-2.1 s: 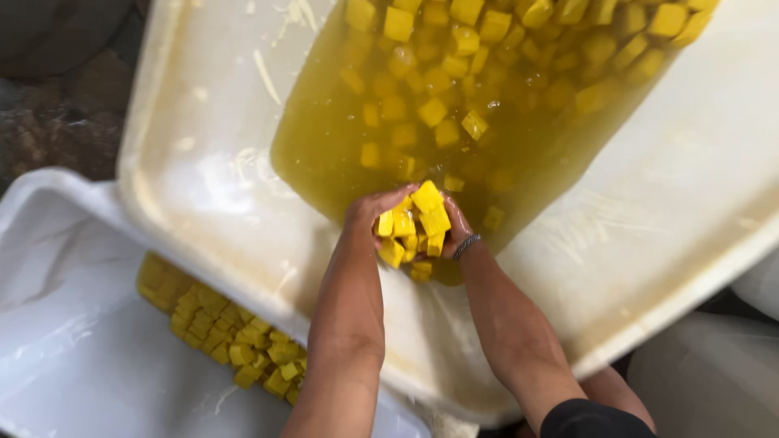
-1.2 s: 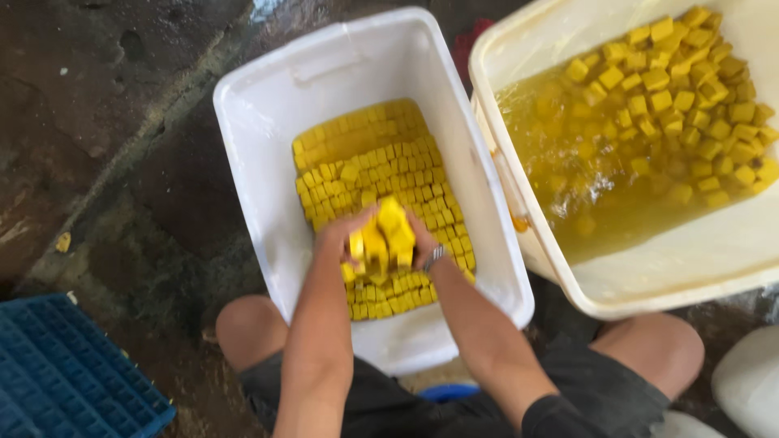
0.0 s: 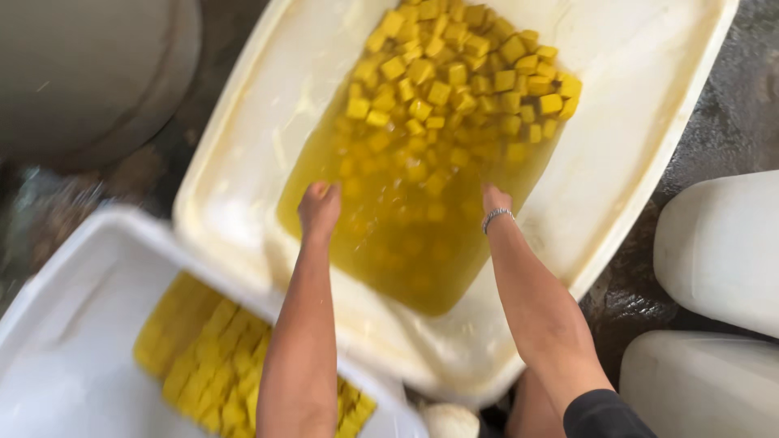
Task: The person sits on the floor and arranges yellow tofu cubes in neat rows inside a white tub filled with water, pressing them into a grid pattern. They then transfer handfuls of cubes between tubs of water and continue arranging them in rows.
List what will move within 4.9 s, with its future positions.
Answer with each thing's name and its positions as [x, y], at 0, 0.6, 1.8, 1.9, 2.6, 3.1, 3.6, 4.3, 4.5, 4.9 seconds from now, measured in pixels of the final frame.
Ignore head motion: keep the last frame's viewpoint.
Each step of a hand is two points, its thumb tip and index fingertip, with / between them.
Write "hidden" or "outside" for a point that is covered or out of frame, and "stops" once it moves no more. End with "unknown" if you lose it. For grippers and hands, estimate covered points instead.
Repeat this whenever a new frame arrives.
handful of yellow tofu cubes: hidden hidden [412, 186] [410, 189] [400, 231] [400, 256] [230, 313] [300, 351] hidden hidden
left hand: [339, 171]/[324, 173] [332, 167]/[305, 184] [379, 143]/[374, 155] [383, 145]/[375, 158] [396, 181]/[386, 200] [410, 193]/[400, 214] [184, 270]/[209, 273] [248, 355]/[273, 359] [196, 299]/[211, 305] [363, 182]/[348, 179]
right hand: [480, 174]/[494, 182] [533, 135]/[537, 151] [453, 153]/[444, 161] [447, 155]/[436, 161] [416, 193]/[395, 201] [423, 204]/[391, 209] [232, 262]/[188, 280] [335, 325]/[336, 333] [314, 343]/[321, 313] [456, 161]/[460, 165]

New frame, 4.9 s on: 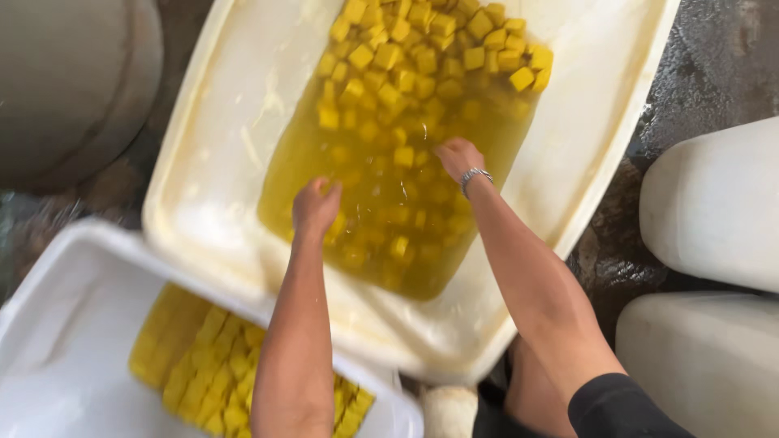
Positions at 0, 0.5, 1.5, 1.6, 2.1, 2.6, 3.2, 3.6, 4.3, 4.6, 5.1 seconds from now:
handful of yellow tofu cubes: hidden hidden [396, 258] [390, 261] [389, 267] [389, 273] [388, 280] [352, 276] [220, 336] [269, 408] hidden
left hand: [339, 174]/[325, 172] [314, 197]/[297, 206] [379, 212]/[374, 217] [381, 217]/[376, 220] [371, 191]/[366, 197] [372, 208]/[367, 210] [386, 246]/[378, 255] [348, 237]/[341, 257] [176, 290]/[183, 290] [241, 378]/[245, 385] [165, 309]/[175, 300]
right hand: [432, 144]/[436, 147] [445, 159]/[460, 142] [424, 213]/[426, 224] [422, 207]/[421, 213] unknown

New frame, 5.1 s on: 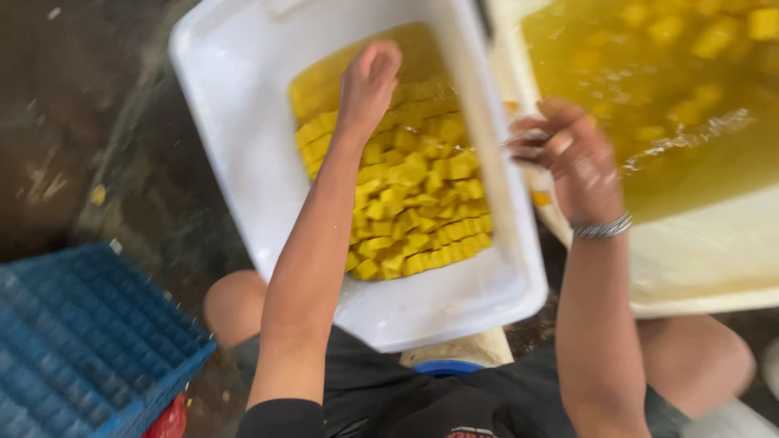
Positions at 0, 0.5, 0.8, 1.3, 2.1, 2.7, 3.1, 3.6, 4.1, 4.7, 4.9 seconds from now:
handful of yellow tofu cubes: hidden hidden hidden hidden [503, 160] [499, 158] [513, 159] [542, 47] [394, 228] hidden hidden
left hand: [398, 59]/[398, 61] [562, 69]/[546, 64] [570, 91]/[553, 85] [596, 124]/[563, 121] [530, 123]/[511, 114] [535, 126]/[509, 132] [560, 129]/[523, 133] outside [388, 183]/[388, 198] [236, 129]/[199, 119] [235, 127]/[215, 131]
right hand: [555, 138]/[543, 108] [690, 144]/[702, 154] [674, 133]/[679, 154] [608, 152]/[594, 172] [539, 147]/[511, 148] [536, 138]/[505, 135] [551, 135]/[522, 133] outside [407, 176]/[385, 187] [462, 173]/[465, 163] [450, 152]/[452, 140]

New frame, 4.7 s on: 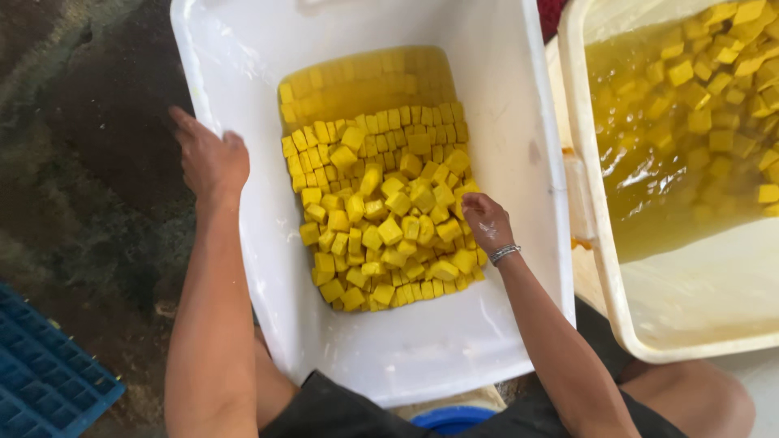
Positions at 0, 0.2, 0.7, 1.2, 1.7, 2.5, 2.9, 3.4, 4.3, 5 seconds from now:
small stack of yellow tofu cubes: hidden hidden [450, 207] [416, 148] [417, 135] [348, 136] [413, 80] [432, 104] [445, 99] [445, 99]
small stack of yellow tofu cubes: hidden hidden hidden hidden hidden hidden hidden hidden [406, 204] [337, 154]
left hand: [234, 133]/[185, 113] [231, 131]/[203, 131] [230, 129]/[203, 138] [228, 132]/[201, 142] [231, 130]/[204, 140] [233, 128]/[206, 141] [230, 131]/[204, 143] [226, 131]/[197, 143] [232, 117]/[204, 120] [236, 115]/[209, 120]
right hand: [462, 209]/[462, 198] [449, 186]/[451, 175] [443, 217]/[443, 194] [414, 147]/[416, 139] [415, 145]/[422, 127] [355, 162]/[344, 130] [412, 110]/[409, 81] [423, 118]/[418, 99] [404, 214]/[412, 203] [341, 168]/[343, 147]

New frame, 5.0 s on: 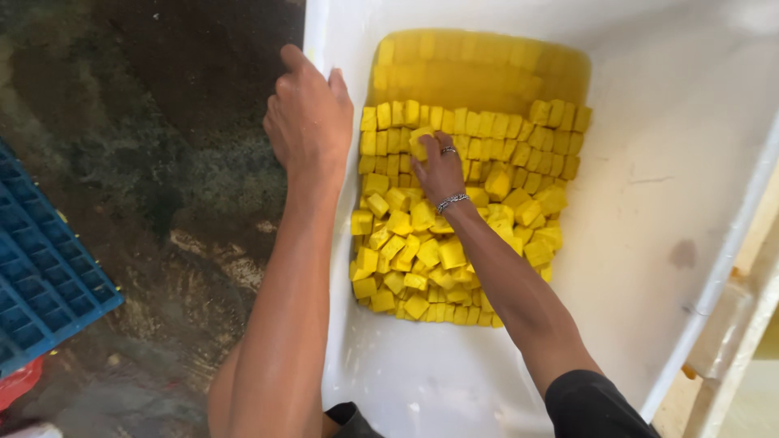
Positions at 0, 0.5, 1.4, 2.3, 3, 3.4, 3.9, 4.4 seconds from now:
small stack of yellow tofu cubes: [422, 142] [429, 144] [404, 202] [496, 108] [521, 106] stops
small stack of yellow tofu cubes: hidden hidden hidden hidden [528, 213] [498, 231] [480, 233] [448, 250]
left hand: [335, 73]/[302, 69] [343, 70]/[308, 63] [334, 74]/[294, 69] [324, 78]/[287, 76] [321, 70]/[288, 58] [321, 115]/[272, 63] [382, 122]/[383, 100] [461, 98]/[455, 70]
right hand: [416, 155]/[428, 132] [416, 151]/[430, 132] [418, 227]/[391, 197] [465, 146]/[473, 104] [515, 220]/[530, 206] [489, 239]/[502, 227] [463, 232]/[480, 217] [433, 268]/[433, 246]

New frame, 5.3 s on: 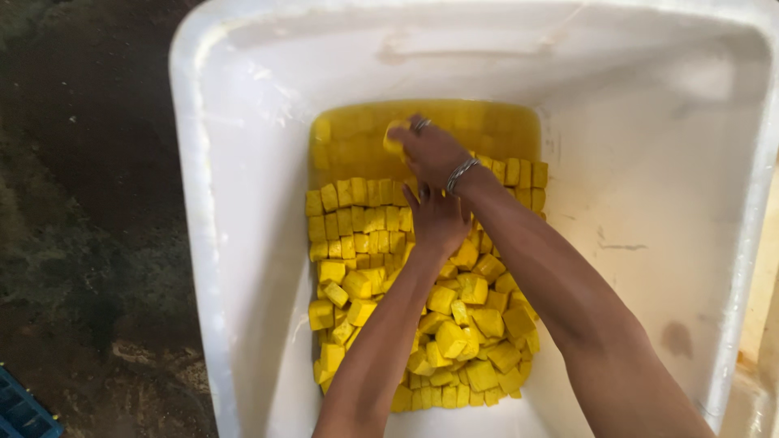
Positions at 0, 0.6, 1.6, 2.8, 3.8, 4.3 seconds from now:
small stack of yellow tofu cubes: [397, 137] [416, 167] [432, 172] stops
small stack of yellow tofu cubes: hidden hidden [443, 310] [477, 324] [446, 317] [395, 304]
left hand: [465, 206]/[449, 171] [404, 167]/[406, 153] [281, 231]/[274, 185] [280, 260]/[220, 208] [297, 257]/[235, 214] [288, 268]/[222, 208]
right hand: [410, 152]/[395, 132] [456, 157]/[438, 139] [448, 333]/[432, 318] [459, 330]/[476, 306] [428, 330]/[453, 301] [405, 322]/[382, 304]

